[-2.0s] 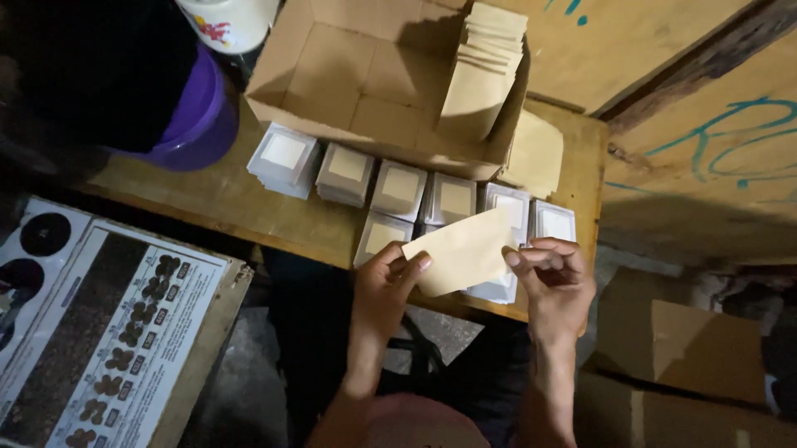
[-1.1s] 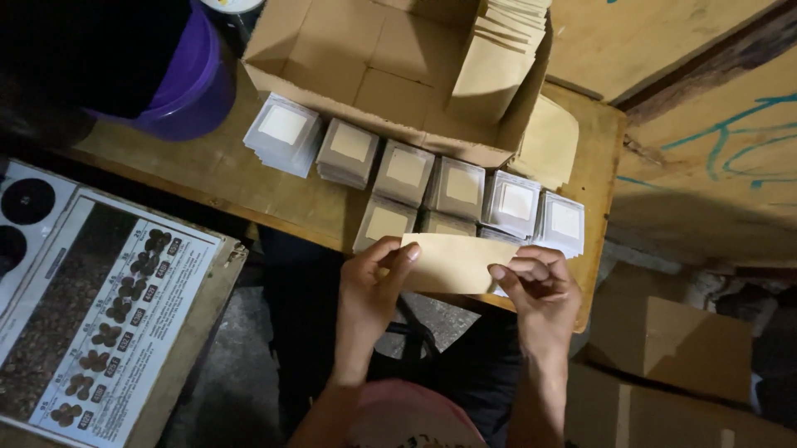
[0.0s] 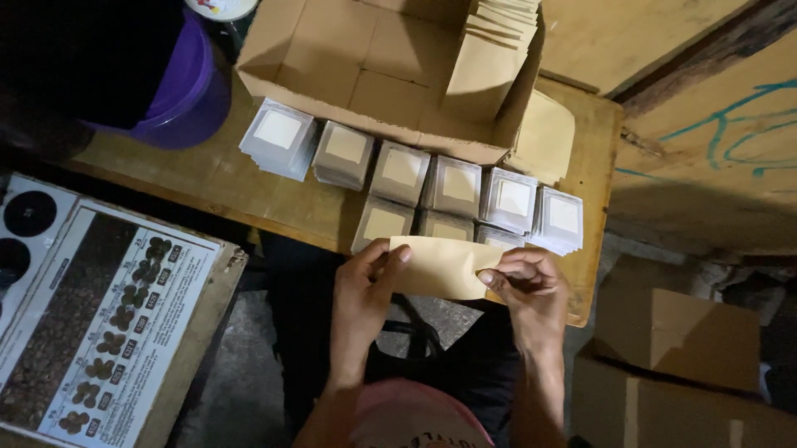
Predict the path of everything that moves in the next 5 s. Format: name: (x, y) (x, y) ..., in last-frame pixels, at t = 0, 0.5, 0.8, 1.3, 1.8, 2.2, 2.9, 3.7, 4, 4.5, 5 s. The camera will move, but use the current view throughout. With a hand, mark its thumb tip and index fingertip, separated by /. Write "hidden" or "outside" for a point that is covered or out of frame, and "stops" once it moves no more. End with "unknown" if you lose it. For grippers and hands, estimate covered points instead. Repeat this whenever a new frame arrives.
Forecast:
brown paper envelope: (446, 268) (440, 266) (436, 257) (436, 261) (454, 263) (459, 254) (402, 245) (390, 225) (380, 221) (377, 224) (383, 232)
clear packet with white square: (499, 239) (499, 239) (499, 239) (499, 239) (499, 239) (499, 239) (499, 239) (499, 239) (499, 239) (498, 257) (528, 276)
left hand: (407, 251)/(407, 261) (399, 253)/(404, 260) (400, 246)/(401, 254) (401, 255)/(399, 260) (394, 252)/(407, 251) (396, 258)/(400, 241) (406, 275)/(372, 188) (407, 238)/(355, 180) (398, 234)/(341, 182) (392, 236)/(339, 187) (393, 238)/(347, 193)
right hand: (478, 272)/(502, 263) (473, 272)/(495, 264) (468, 263)/(477, 261) (472, 270)/(467, 269) (492, 282)/(484, 291) (494, 286)/(485, 271) (401, 330)/(411, 254) (435, 312)/(440, 273) (512, 265)/(528, 259) (500, 270)/(535, 258) (531, 285)/(547, 277)

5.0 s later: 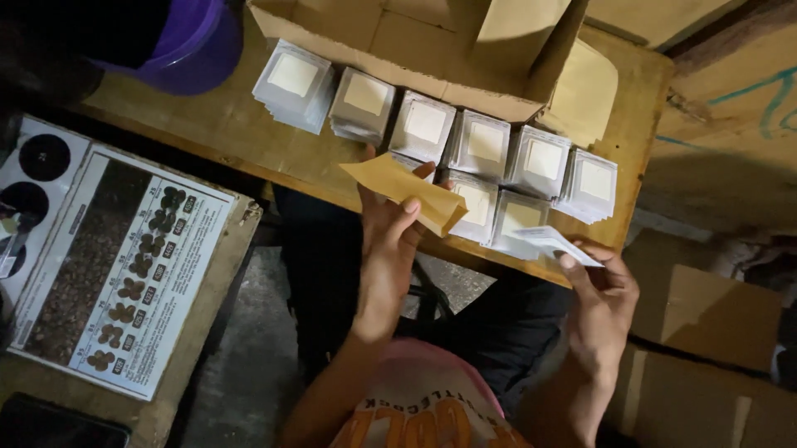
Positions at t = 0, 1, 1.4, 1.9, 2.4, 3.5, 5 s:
brown paper envelope: (406, 192) (422, 195) (433, 201) (437, 204) (493, 200) (502, 228) (518, 30)
clear packet with white square: (557, 245) (502, 240) (507, 244) (487, 241) hidden hidden hidden
left hand: (417, 199)/(368, 148) (437, 208)/(386, 154) (459, 220)/(388, 161) (466, 217)/(396, 171) (457, 207)/(437, 172) (478, 232)/(461, 198) (485, 27)/outside
right hand: (559, 255)/(577, 247) (512, 247)/(516, 251) (496, 242)/(508, 244) (491, 242)/(499, 238) (523, 231)/(533, 225) (547, 224)/(558, 221) (559, 30)/outside

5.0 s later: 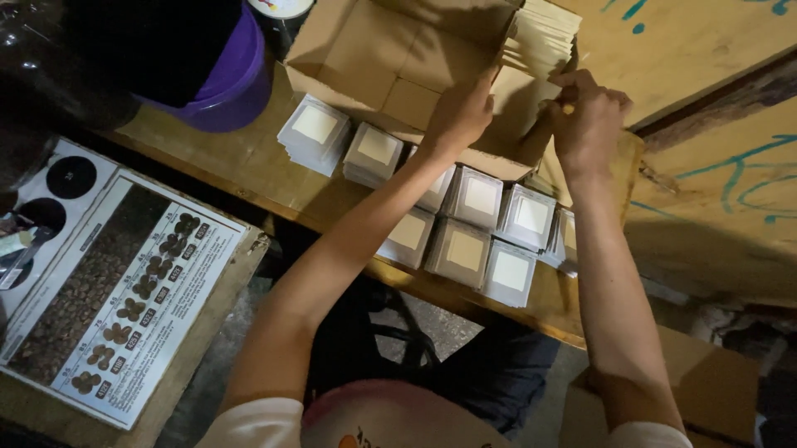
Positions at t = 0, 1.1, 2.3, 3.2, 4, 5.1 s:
brown paper envelope: (553, 174) (553, 174) (553, 174) (608, 181) (538, 251) (492, 265)
left hand: (488, 100)/(496, 65) (484, 115)/(484, 101) (505, 88)/(495, 99) (484, 147)/(486, 123) (475, 256)/(467, 255) (432, 238)/(432, 246)
right hand: (550, 109)/(555, 82) (503, 149)/(502, 142) (584, 99)/(573, 134) (601, 177)/(626, 169) (568, 229)/(562, 235) (510, 273)/(538, 261)

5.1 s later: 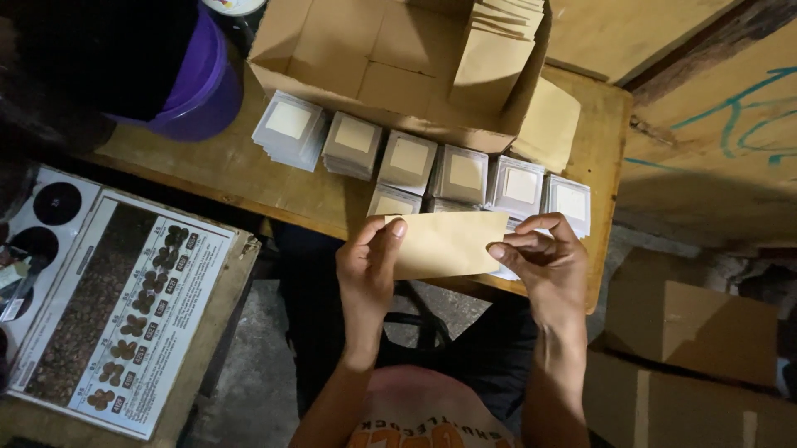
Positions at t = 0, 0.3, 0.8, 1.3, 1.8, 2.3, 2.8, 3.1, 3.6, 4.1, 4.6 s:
brown paper envelope: (448, 244) (450, 244) (462, 249) (468, 254) (485, 240) (484, 249) (496, 246) (474, 229) (458, 226) (452, 214) (443, 209)
clear packet with white square: (507, 268) (507, 268) (507, 268) (507, 268) (507, 268) (507, 268) (507, 268) (507, 268) (507, 268) (507, 268) (512, 241)
left hand: (404, 222)/(407, 231) (400, 224)/(404, 233) (416, 239)/(415, 246) (423, 235)/(434, 235) (427, 240)/(429, 229) (430, 242)/(426, 223) (437, 241)/(429, 222) (473, 259)/(432, 177) (459, 244)/(416, 180) (449, 226)/(394, 184) (438, 222)/(388, 180)
right hand: (490, 248)/(517, 233) (487, 248)/(511, 240) (497, 252)/(506, 262) (514, 269)/(501, 256) (533, 255)/(515, 256) (534, 264)/(518, 252) (540, 280)/(528, 257) (462, 313)/(471, 266) (450, 308)/(460, 259) (484, 283)/(488, 258) (506, 259)/(547, 246)

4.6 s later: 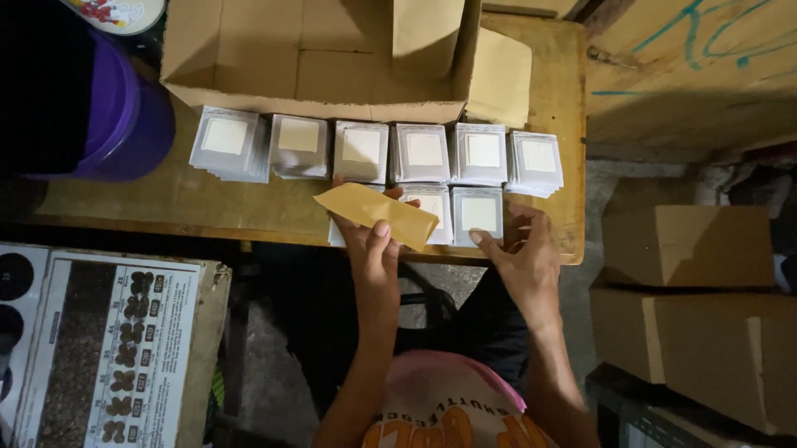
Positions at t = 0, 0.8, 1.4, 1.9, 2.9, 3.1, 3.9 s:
brown paper envelope: (377, 213) (384, 215) (388, 214) (409, 212) (425, 217) (425, 217) (485, 201)
clear packet with white square: (478, 215) (484, 219) (533, 223) (526, 260) (498, 243) (492, 245) hidden
left hand: (385, 221)/(331, 184) (387, 224)/(338, 184) (387, 225)/(347, 187) (407, 229)/(374, 203) (423, 226)/(367, 199) (427, 226)/(370, 202) (439, 230)/(423, 198)
right hand: (475, 236)/(515, 212) (487, 240)/(511, 225) (553, 230)/(555, 225) (517, 267)/(540, 263) (491, 246)/(493, 236) (485, 244)/(493, 241) (522, 224)/(530, 209)

